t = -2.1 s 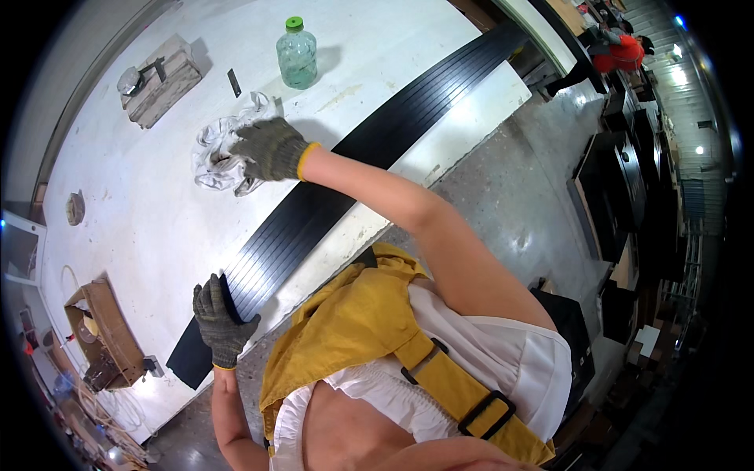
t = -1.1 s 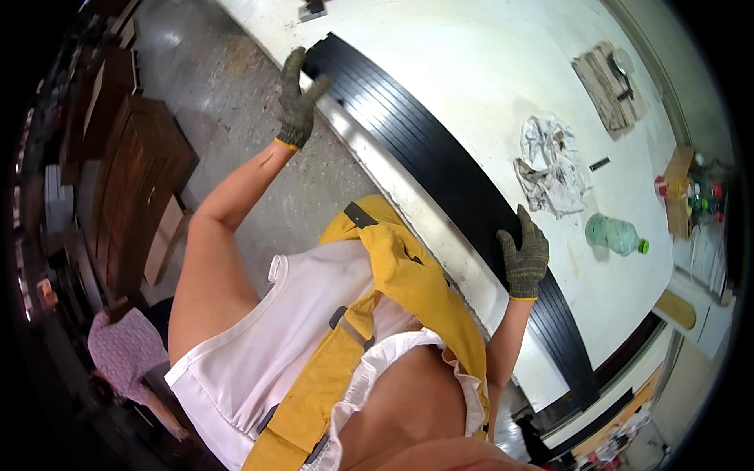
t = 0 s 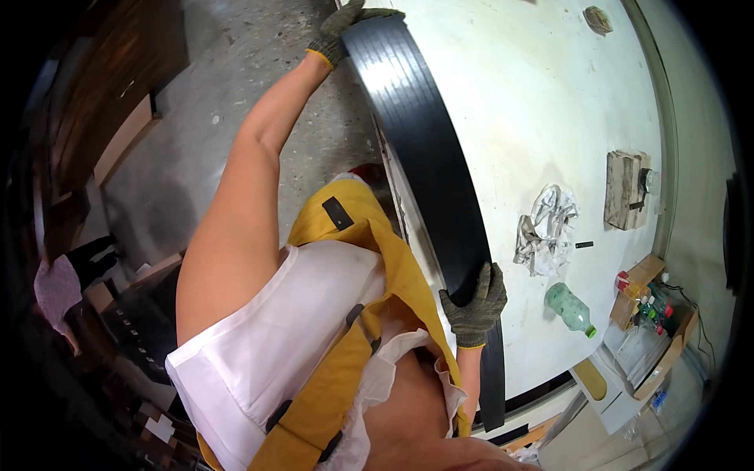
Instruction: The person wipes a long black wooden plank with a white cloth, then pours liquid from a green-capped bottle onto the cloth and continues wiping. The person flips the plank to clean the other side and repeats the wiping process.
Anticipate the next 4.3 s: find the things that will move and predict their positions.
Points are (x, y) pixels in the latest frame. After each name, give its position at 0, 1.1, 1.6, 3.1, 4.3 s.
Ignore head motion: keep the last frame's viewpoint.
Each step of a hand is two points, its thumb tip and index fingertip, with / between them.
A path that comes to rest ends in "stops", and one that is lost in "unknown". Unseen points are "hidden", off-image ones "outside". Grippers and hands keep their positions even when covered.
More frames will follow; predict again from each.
stack of long black wooden planks: (457, 230) (422, 228) (392, 244) (448, 251) (444, 246)
left hand: outside/(393, 16) (329, 107)/(348, 100) (316, 142)/(330, 135) (391, 139)/(393, 124) (385, 139)/(394, 129)
right hand: (445, 290)/(488, 262) (441, 213)/(433, 186) (407, 225)/(400, 192) (466, 242)/(450, 234) (456, 247)/(464, 224)

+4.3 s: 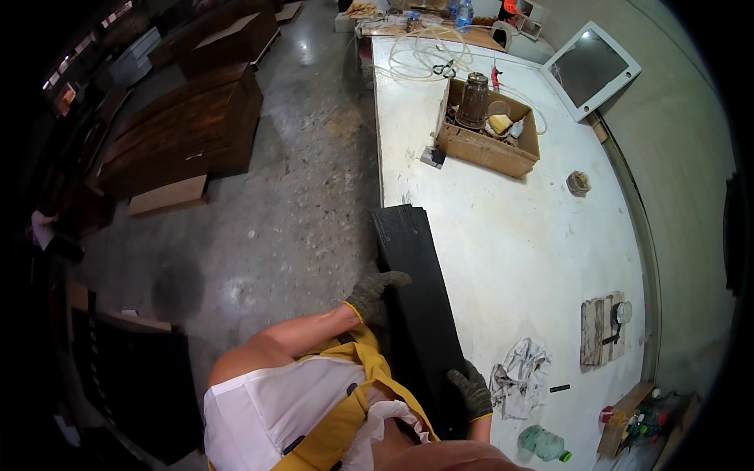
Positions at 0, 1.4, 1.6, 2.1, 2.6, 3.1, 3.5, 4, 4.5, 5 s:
stack of long black wooden planks: (436, 371) (435, 380) (432, 383) (420, 376) (419, 385) (417, 390) (418, 388) (409, 388) (423, 465) (404, 455)
left hand: (402, 273)/(410, 269) (385, 282)/(395, 278) (386, 287)/(394, 279) (378, 283)/(389, 269) (384, 281)/(390, 280) (378, 260)/(384, 258) (390, 258)/(394, 256) (346, 238)/(354, 230) (416, 307)/(441, 301) (386, 423)/(412, 421)
right hand: (447, 373)/(457, 360) (460, 407)/(460, 402) (458, 406)/(462, 409) (443, 406)/(451, 413) (429, 419)/(446, 415) (429, 417)/(442, 407) (429, 421)/(443, 413) (432, 398)/(448, 388) (417, 419)/(448, 433) (377, 445)/(376, 450)

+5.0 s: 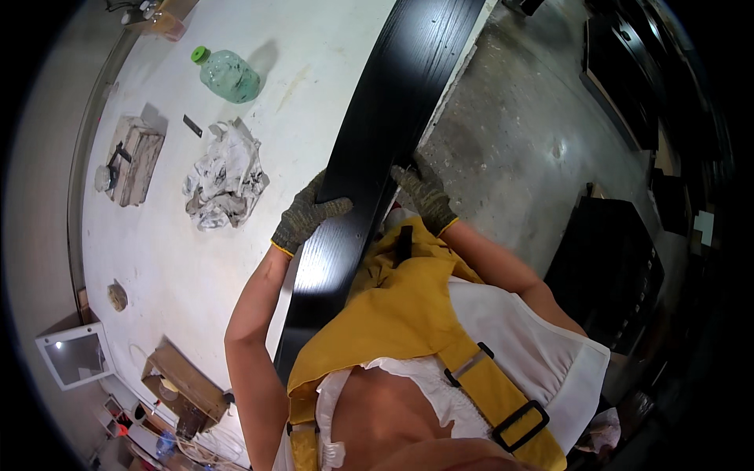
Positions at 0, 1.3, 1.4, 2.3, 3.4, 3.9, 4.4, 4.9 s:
stack of long black wooden planks: (371, 147) (423, 41) (428, 39) (434, 40) (392, 121) (383, 189) (369, 233) (366, 212)
left hand: (351, 206)/(338, 172) (411, 58)/(391, 47) (418, 61)/(391, 47) (427, 39)/(406, 32) (323, 281)/(319, 271) (320, 332)/(313, 328) (337, 353)/(329, 347) (329, 363)/(320, 356)
right hand: (390, 171)/(406, 153) (429, 97)/(433, 84) (431, 92)/(430, 81) (434, 85)/(427, 75) (415, 90)/(367, 80) (395, 135)/(357, 133) (389, 164)/(349, 170) (424, 117)/(360, 142)

